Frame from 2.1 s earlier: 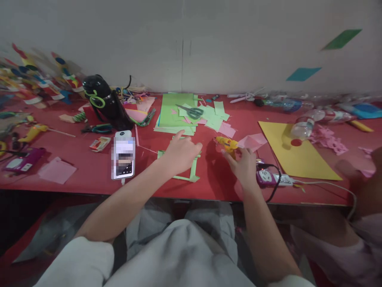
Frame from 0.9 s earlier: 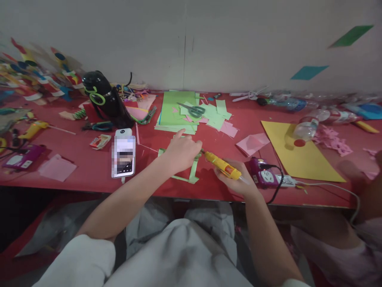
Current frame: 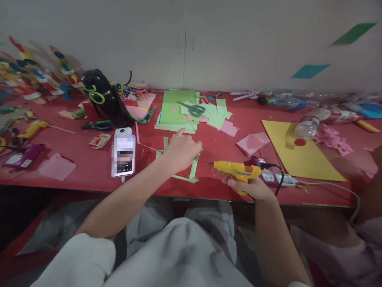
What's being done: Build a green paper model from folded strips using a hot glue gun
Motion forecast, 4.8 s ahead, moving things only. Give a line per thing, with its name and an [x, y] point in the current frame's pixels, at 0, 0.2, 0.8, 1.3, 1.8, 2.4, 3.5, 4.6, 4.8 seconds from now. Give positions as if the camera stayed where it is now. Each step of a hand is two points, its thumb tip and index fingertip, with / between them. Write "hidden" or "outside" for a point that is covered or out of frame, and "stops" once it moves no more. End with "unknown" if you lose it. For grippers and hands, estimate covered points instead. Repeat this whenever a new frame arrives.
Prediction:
yellow hot glue gun: [238, 170] [231, 171] [224, 175] [224, 176] [236, 175] [230, 148] stops
right hand: [228, 180]/[225, 181] [225, 181]/[227, 188] [220, 187]/[225, 190] [220, 187]/[222, 188] [231, 190]/[227, 189] [220, 154]/[229, 154] [194, 174]/[201, 145] [192, 174]/[196, 147] [193, 173]/[196, 147]

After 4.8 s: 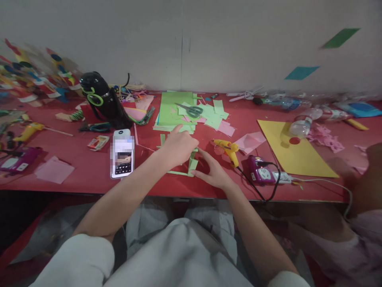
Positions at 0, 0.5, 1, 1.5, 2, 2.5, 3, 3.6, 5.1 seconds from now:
green paper wheel model on stand: [189, 165] [189, 165] [188, 164] [187, 166] [187, 165] [187, 165] [187, 165] [186, 166] [180, 157]
left hand: [188, 148]/[190, 151] [188, 148]/[188, 153] [187, 151]/[189, 155] [186, 152]/[188, 155] [186, 153]/[188, 156] [186, 153]/[187, 156] [186, 153]/[188, 155] [186, 154]/[191, 150] [163, 164]/[162, 148]
right hand: [192, 173]/[195, 147] [194, 168]/[199, 165] [194, 166]/[194, 168] [193, 161]/[196, 151] [195, 159]/[193, 156] [194, 158]/[192, 157] [192, 159]/[192, 155] [193, 158]/[192, 158] [197, 156]/[199, 156]

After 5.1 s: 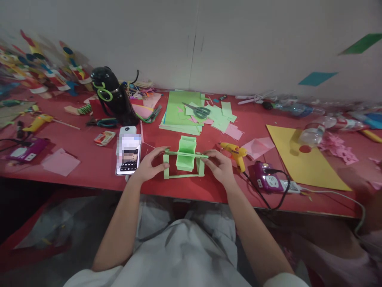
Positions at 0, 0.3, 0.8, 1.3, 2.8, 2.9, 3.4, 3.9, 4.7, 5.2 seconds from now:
green paper wheel model on stand: [186, 158] [186, 158] [187, 159] [188, 158] [195, 162] stops
smartphone with lit screen: [129, 154] [141, 154] stops
left hand: [169, 164]/[168, 148] [168, 164]/[166, 144] [172, 161]/[170, 151] [168, 162]/[166, 142] [177, 162]/[174, 159] [176, 161]/[173, 159] [176, 160]/[173, 158] [176, 160]/[173, 153] [176, 157]/[176, 156] [177, 155]/[175, 155]
right hand: [204, 158]/[205, 158] [204, 159]/[205, 159] [205, 159]/[206, 159] [206, 159]/[208, 159] [214, 164]/[215, 163] [214, 164]/[215, 163] [213, 164]/[214, 163] stops

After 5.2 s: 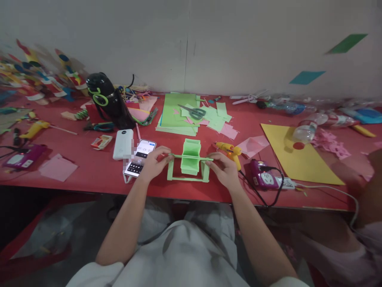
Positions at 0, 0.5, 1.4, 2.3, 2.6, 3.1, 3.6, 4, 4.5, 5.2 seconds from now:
yellow hot glue gun: [230, 150] [230, 150] [230, 150] [230, 150] [230, 150] [230, 150] [230, 150] [230, 150] [230, 150] [227, 193]
green paper wheel model on stand: [190, 161] [189, 155] [190, 157] [190, 157] [190, 154] [190, 153] [192, 153] [190, 157] [195, 157] [198, 151]
left hand: [173, 156]/[172, 156] [174, 147]/[171, 149] [177, 152]/[174, 151] [176, 152]/[173, 151] [176, 150]/[175, 147] [165, 147]/[168, 146] [169, 152]/[171, 149] [170, 165]/[170, 160] [189, 173]/[186, 166] [189, 169]/[190, 164]
right hand: [206, 162]/[208, 161] [206, 155]/[207, 156] [206, 157]/[206, 156] [205, 156]/[206, 156] [206, 155]/[206, 151] [208, 154]/[211, 150] [209, 151]/[209, 149] [223, 167]/[220, 162] [224, 156]/[228, 153] [217, 193]/[221, 196]

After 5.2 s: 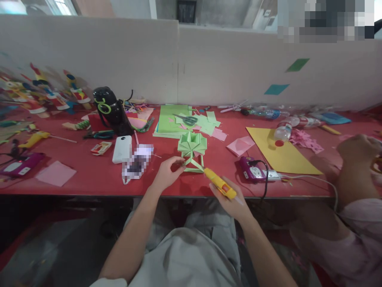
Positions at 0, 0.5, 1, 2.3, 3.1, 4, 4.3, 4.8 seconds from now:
yellow hot glue gun: [220, 183] [211, 184] [218, 177] [213, 169] [213, 169] [214, 167] [212, 164] [227, 164]
left hand: [185, 167]/[185, 162] [189, 166]/[189, 161] [188, 165]/[191, 163] [187, 165]/[189, 162] [187, 165]/[189, 162] [187, 165]/[189, 162] [188, 165]/[190, 162] [177, 160]/[179, 158]
right hand: [211, 185]/[216, 189] [204, 185]/[211, 191] [207, 178]/[209, 182] [205, 173]/[201, 169] [204, 172]/[200, 168] [206, 171]/[201, 165] [205, 168]/[200, 162] [218, 167]/[219, 166]

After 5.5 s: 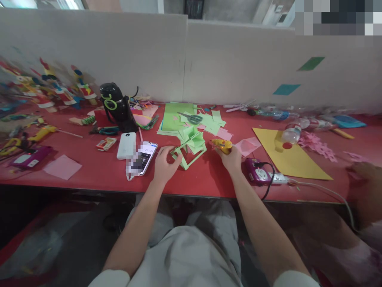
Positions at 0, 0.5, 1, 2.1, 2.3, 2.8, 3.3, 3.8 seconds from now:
green paper wheel model on stand: [190, 146] [191, 146] [191, 147] [191, 155] stops
right hand: [216, 148]/[221, 148] [220, 158]/[239, 147] [212, 163]/[211, 158] [208, 155]/[208, 156] stops

